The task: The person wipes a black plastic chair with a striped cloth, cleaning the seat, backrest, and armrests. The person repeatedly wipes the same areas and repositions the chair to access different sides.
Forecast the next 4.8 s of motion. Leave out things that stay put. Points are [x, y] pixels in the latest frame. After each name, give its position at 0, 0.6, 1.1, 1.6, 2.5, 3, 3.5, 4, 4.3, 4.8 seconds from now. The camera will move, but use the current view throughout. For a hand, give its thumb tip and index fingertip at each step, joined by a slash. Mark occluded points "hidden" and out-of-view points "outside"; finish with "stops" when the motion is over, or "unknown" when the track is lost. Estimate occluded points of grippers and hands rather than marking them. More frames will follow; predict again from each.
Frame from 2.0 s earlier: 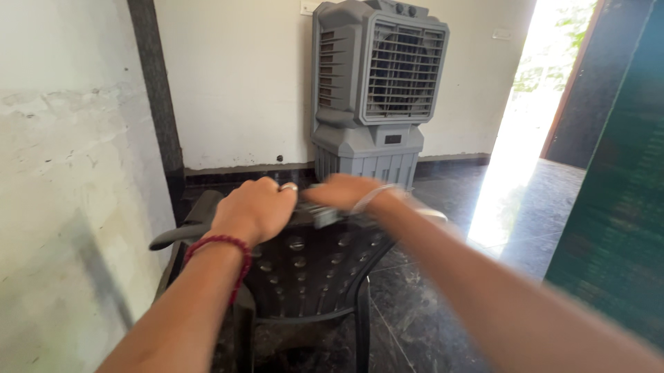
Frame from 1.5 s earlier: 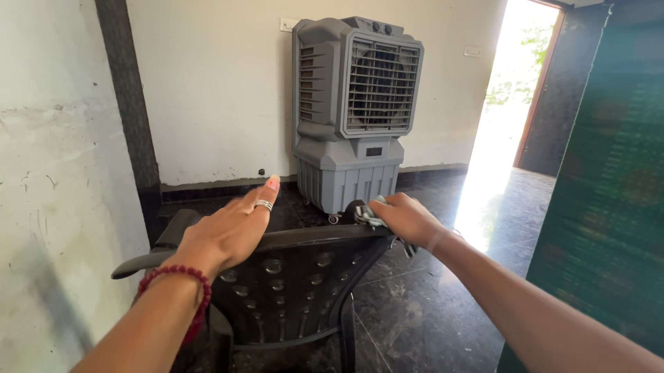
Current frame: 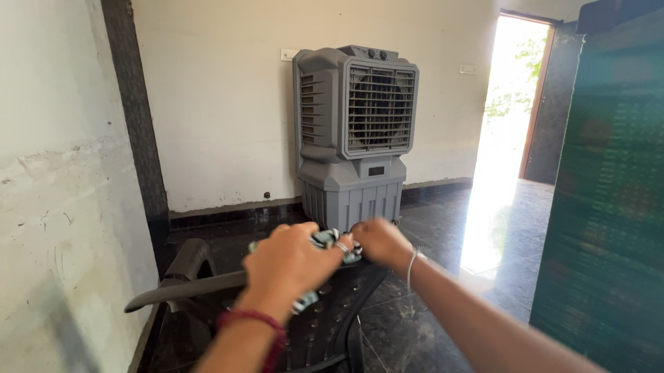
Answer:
black plastic chair: [306, 326] [281, 316] [288, 330] [260, 316] [298, 321] [294, 328] [286, 323] [287, 321] [284, 328] [285, 328]
striped cloth: [324, 247] [214, 279] [208, 291] [337, 228] [290, 255] [308, 248] [253, 279] [225, 281] [242, 290] [232, 295]
left hand: [346, 237]/[313, 236] [232, 258]/[236, 262] [218, 260]/[228, 261] [358, 243]/[340, 236] [283, 262]/[283, 261] [315, 248]/[304, 254] [275, 247]/[272, 271] [234, 252]/[242, 267] [264, 261]/[254, 264] [241, 262]/[249, 273]
right hand: [351, 223]/[355, 238] [344, 235]/[353, 257] [355, 246]/[360, 250] [358, 240]/[360, 243] [359, 239]/[365, 258] [357, 240]/[363, 260] [356, 239]/[361, 260] [359, 237]/[363, 260] [355, 244]/[363, 258] [360, 245]/[369, 264]

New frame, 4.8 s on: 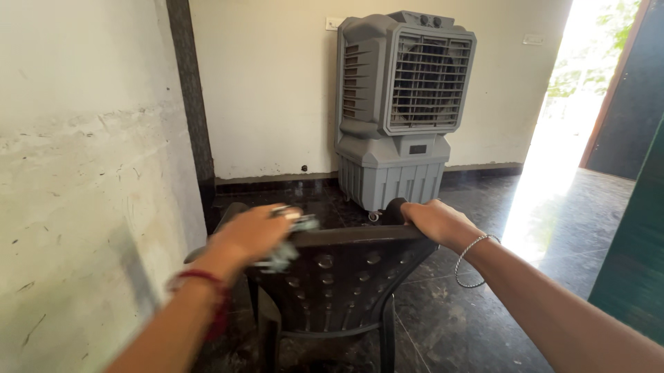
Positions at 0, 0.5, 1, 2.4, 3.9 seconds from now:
black plastic chair: [327, 282] [306, 284] [321, 284] [331, 280] [289, 264]
striped cloth: [282, 243] [377, 205] [227, 242] [370, 237] [326, 232]
left hand: [292, 214]/[297, 226] [410, 212]/[387, 211] [246, 225]/[249, 233] [338, 162]/[329, 195] [317, 209]/[302, 228]
right hand: [406, 211]/[413, 231] [410, 207]/[407, 216] [400, 214]/[408, 230] [367, 218]/[364, 224] [336, 222]/[341, 212]

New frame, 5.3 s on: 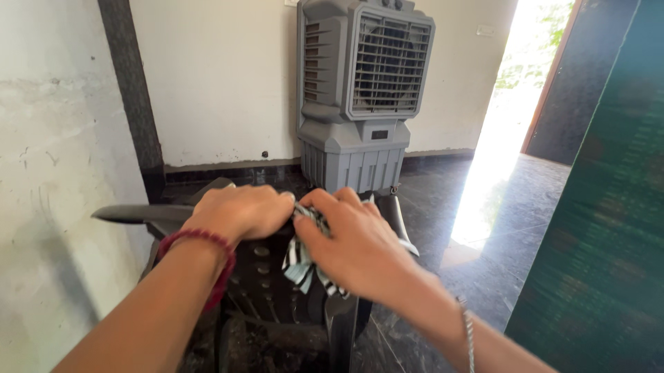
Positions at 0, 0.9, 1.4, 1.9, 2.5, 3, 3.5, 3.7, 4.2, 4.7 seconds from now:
black plastic chair: [270, 275] [271, 272] [268, 271] [273, 269] [273, 272] [255, 273] [278, 261] [302, 266] [296, 266] [287, 275]
striped cloth: [309, 254] [359, 238] [339, 234] [410, 245] [353, 223] [274, 218] [339, 199] [377, 194] [357, 201] [260, 229]
left hand: [281, 196]/[269, 210] [277, 206]/[267, 219] [277, 209]/[264, 216] [278, 208]/[270, 218] [280, 190]/[270, 208] [253, 148]/[248, 179] [254, 158]/[231, 196] [307, 167]/[283, 208] [255, 159]/[255, 197] [241, 158]/[234, 171]
right hand: [313, 215]/[314, 213] [336, 209]/[339, 226] [325, 204]/[334, 231] [366, 221]/[376, 238] [323, 209]/[335, 214] [267, 206]/[278, 202] [352, 191]/[346, 194] [376, 176]/[374, 195] [359, 189]/[355, 198] [259, 203]/[285, 214]

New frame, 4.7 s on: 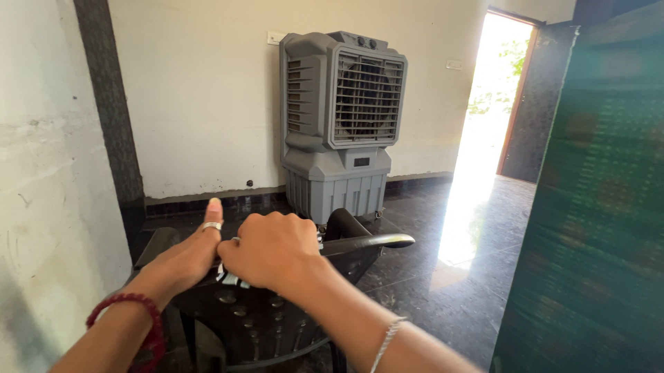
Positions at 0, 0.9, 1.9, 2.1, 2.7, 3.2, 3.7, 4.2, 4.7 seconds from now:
black plastic chair: [265, 316] [271, 305] [270, 303] [263, 303] [319, 311] [273, 302] [261, 316] [272, 316] [268, 313]
striped cloth: [237, 271] [298, 243] [363, 224] [268, 244] [320, 271] [153, 279] [195, 286] [255, 279] [162, 280]
left hand: [217, 203]/[212, 213] [202, 211]/[201, 235] [208, 209]/[211, 236] [209, 205]/[218, 233] [343, 211]/[316, 227] [198, 255]/[186, 270] [255, 259]/[246, 273] [286, 249]/[277, 250] [189, 259]/[169, 252]
right hand: [235, 246]/[262, 254] [292, 226]/[304, 242] [372, 209]/[366, 214] [277, 231]/[286, 237] [340, 216]/[352, 234] [338, 219]/[338, 243] [337, 232]/[338, 252] [338, 227]/[342, 250] [342, 223]/[344, 247]

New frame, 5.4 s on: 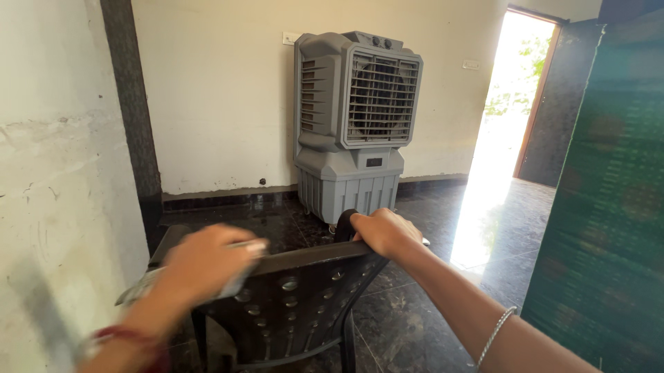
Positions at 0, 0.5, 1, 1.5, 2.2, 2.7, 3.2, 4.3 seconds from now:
black plastic chair: [285, 306] [288, 304] [298, 316] [290, 306] [286, 304] [286, 306] [294, 301] [285, 311]
striped cloth: [223, 278] [196, 278] [298, 268] [230, 265] [210, 275] [194, 277] [270, 256] [288, 273]
left hand: [264, 245]/[257, 261] [212, 255]/[218, 259] [320, 238]/[310, 258] [250, 253]/[244, 262] [256, 244]/[248, 262] [204, 263]/[215, 268] [306, 226]/[298, 242] [255, 211]/[251, 221]
right hand: [358, 219]/[358, 244] [361, 218]/[361, 241] [362, 216]/[366, 241] [360, 218]/[364, 243] [359, 218]/[361, 242] [360, 220]/[361, 243] [362, 212]/[359, 235] [294, 246]/[298, 248]

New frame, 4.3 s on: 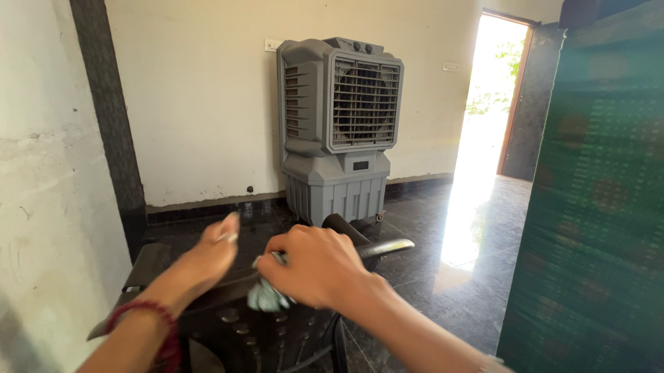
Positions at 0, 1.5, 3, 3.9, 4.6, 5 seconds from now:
black plastic chair: [270, 326] [313, 300] [247, 347] [266, 324] [262, 322] [265, 328]
striped cloth: [268, 290] [233, 296] [213, 298] [315, 253] [281, 262] [234, 280]
left hand: [234, 226]/[232, 235] [189, 231]/[195, 268] [190, 238]/[199, 279] [214, 249]/[216, 287] [206, 250]/[210, 291] [201, 258]/[205, 287]
right hand: [272, 263]/[278, 263] [233, 280]/[249, 276] [228, 281]/[247, 280] [333, 252]/[319, 242] [302, 258]/[293, 253] [256, 270]/[270, 277]

